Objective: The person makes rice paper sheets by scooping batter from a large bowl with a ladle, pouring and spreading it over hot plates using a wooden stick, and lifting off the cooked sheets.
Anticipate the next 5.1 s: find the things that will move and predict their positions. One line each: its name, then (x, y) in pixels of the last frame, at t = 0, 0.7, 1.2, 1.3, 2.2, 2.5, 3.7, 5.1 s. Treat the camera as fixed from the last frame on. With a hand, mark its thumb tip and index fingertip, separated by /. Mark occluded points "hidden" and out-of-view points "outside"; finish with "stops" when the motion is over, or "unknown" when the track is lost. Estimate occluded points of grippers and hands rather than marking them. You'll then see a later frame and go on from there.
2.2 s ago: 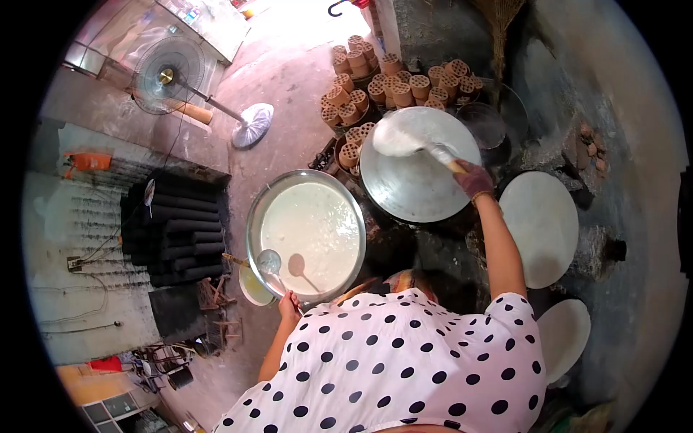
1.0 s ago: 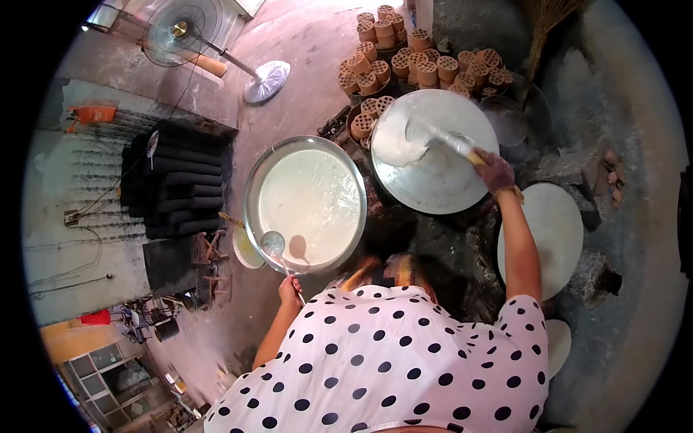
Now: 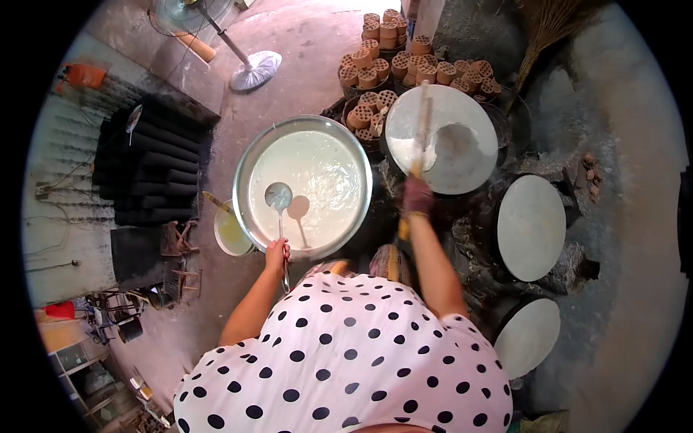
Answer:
metal ladle: (280, 220) (254, 220) (273, 209) (278, 205) (340, 187) (344, 184) (367, 196) (386, 178)
long wooden spreading stick: (417, 157) (404, 186) (410, 196) (436, 203) (469, 199) (480, 163) (456, 168) (472, 201)
left hand: (284, 239)/(285, 242) (255, 241)/(258, 244) (273, 232)/(275, 235) (278, 229)/(281, 232) (339, 215)/(342, 219) (341, 213)/(345, 216) (357, 228)/(364, 223) (375, 194)/(386, 192)
right hand: (410, 180)/(408, 185) (396, 204)/(391, 210) (408, 216)/(404, 222) (431, 225)/(425, 231) (466, 222)/(463, 226) (484, 186)/(481, 188) (465, 190)/(465, 184) (458, 218)/(462, 211)

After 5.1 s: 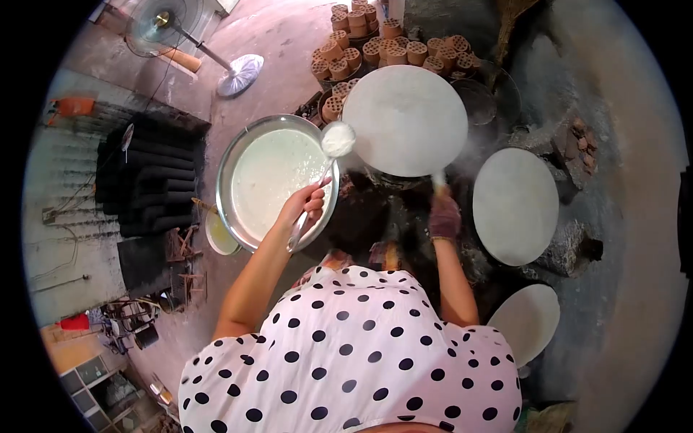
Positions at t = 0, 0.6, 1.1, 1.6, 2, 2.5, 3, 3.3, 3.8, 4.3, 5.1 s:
metal ladle: (327, 168) (366, 237) (419, 377) outside outside outside outside outside outside outside outside
long wooden spreading stick: (439, 182) (368, 198) (401, 389) outside outside outside outside outside outside outside outside
left hand: (316, 185)/(329, 181) (337, 257)/(349, 254) (389, 371)/(398, 370) outside outside outside outside outside outside outside outside
right hand: (424, 200)/(429, 193) (394, 245)/(398, 242) (374, 390)/(377, 388) outside outside outside outside outside outside outside outside

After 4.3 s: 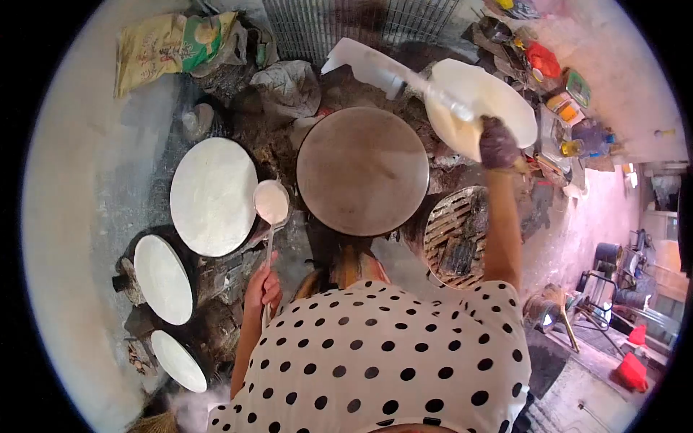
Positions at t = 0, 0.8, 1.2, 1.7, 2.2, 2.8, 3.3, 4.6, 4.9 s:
metal ladle: (271, 233) (261, 245) (301, 252) (270, 238) (235, 225) (225, 215) (219, 205) (258, 319) (298, 415)
long wooden spreading stick: (455, 107) (409, 164) (294, 285) (267, 268) (241, 262) (231, 252) (227, 245) (264, 320) (281, 351)
dark wiping rag: hidden (490, 224) (490, 224) (481, 210) (371, 138) (332, 202) (313, 213) hidden hidden
left hand: (263, 267)/(275, 255) (263, 291)/(272, 275) (298, 293)/(306, 274) (264, 268)/(272, 254) (229, 251)/(242, 237) (218, 241)/(232, 229) (206, 233)/(224, 221) (270, 332)/(278, 325) (305, 419)/(302, 414)
right hand: (486, 128)/(484, 122) (400, 210)/(402, 196) (357, 280)/(358, 271) (484, 204)/(492, 206) (362, 161)/(364, 146) (353, 203)/(346, 189) (338, 209)/(328, 196) (306, 348)/(304, 336) (317, 357)/(320, 353)

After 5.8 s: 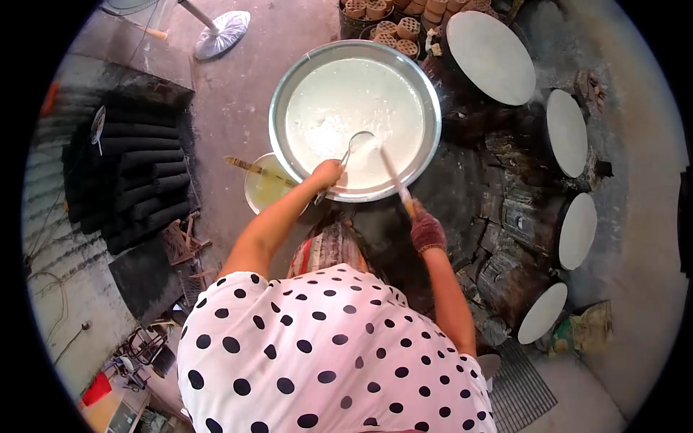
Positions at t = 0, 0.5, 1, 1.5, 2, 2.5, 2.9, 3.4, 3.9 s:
metal ladle: (346, 156) (392, 102) (409, 64) (525, 279) (490, 396) (463, 391) (494, 390) (524, 363) (536, 358)
long wooden spreading stick: (400, 187) (408, 165) (478, 146) (486, 308) (413, 397) (437, 396) (449, 387) (458, 385) (463, 385)
left hand: (341, 169)/(341, 173) (386, 120)/(394, 119) (382, 74)/(399, 78) (508, 284)/(509, 281) (487, 391)/(484, 391) (463, 387)/(462, 384) (493, 385)/(494, 387) (525, 357)/(521, 357) (534, 351)/(529, 351)
right hand: (410, 218)/(410, 203) (410, 208)/(418, 183) (478, 199)/(486, 184) (452, 332)/(469, 334) (398, 392)/(404, 398) (426, 393)/(425, 398) (446, 378)/(443, 381) (457, 379)/(452, 380) (453, 382)/(451, 384)

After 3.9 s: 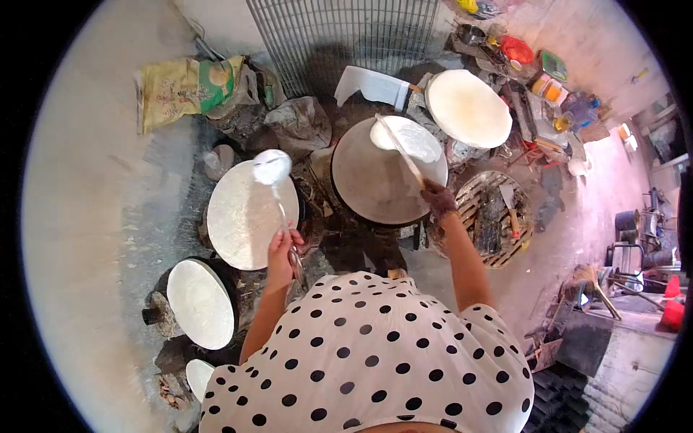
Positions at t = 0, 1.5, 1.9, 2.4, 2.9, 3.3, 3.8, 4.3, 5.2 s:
metal ladle: (277, 197) (289, 307) (289, 310) (297, 316) (305, 329) (300, 323) (294, 319) (282, 322) (315, 295)
long wooden spreading stick: (410, 165) (421, 157) (415, 156) (399, 176) (413, 188) (434, 198) (395, 211) (400, 225) (402, 229)
left hand: (285, 232)/(292, 224) (294, 325)/(302, 337) (297, 326)/(305, 339) (303, 332)/(312, 345) (315, 345)/(324, 354) (311, 338)/(317, 350) (297, 340)/(303, 351) (285, 343)/(289, 353) (317, 318)/(321, 329)
right hand: (426, 192)/(428, 182) (430, 177)/(431, 167) (432, 179)/(429, 166) (427, 182)/(422, 172) (439, 187)/(430, 178) (465, 203)/(458, 195) (385, 249)/(390, 245) (396, 253)/(400, 254) (426, 247)/(428, 247)

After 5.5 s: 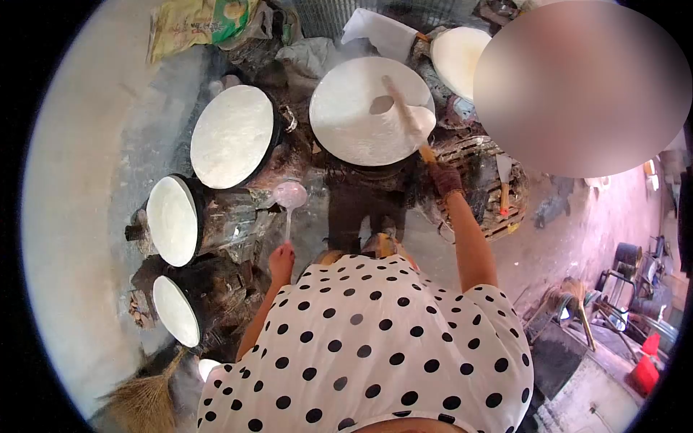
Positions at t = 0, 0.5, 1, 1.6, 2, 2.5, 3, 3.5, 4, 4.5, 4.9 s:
metal ladle: (289, 216) (295, 217) (296, 203) (331, 147) (339, 140) (304, 195) (211, 268) (175, 318) (192, 326) (186, 328) (188, 314)
long wooden spreading stick: (417, 136) (414, 115) (415, 132) (405, 141) (390, 148) (382, 176) (325, 129) (178, 183) (161, 174) (136, 173) (228, 103)
round rice paper sheet: (172, 220) (172, 220) (172, 220) (172, 220) (172, 220) (172, 220) (172, 220) (172, 220) (176, 223) (152, 235) (202, 193)
left hand: (286, 243)/(291, 257) (296, 245)/(301, 257) (294, 234)/(302, 234) (331, 166)/(338, 168) (337, 156)/(347, 157) (293, 218)/(307, 212) (216, 290)/(222, 279) (188, 334)/(187, 323) (198, 337)/(199, 329) (195, 337)/(193, 329) (194, 328)/(198, 319)
right hand: (430, 168)/(432, 175) (434, 144)/(433, 143) (413, 161)/(415, 149) (421, 176)/(421, 163) (407, 176)/(401, 161) (401, 194)/(402, 183) (348, 153)/(344, 138) (185, 196)/(194, 191) (167, 180)/(176, 171) (153, 187)/(158, 182) (236, 145)/(252, 137)

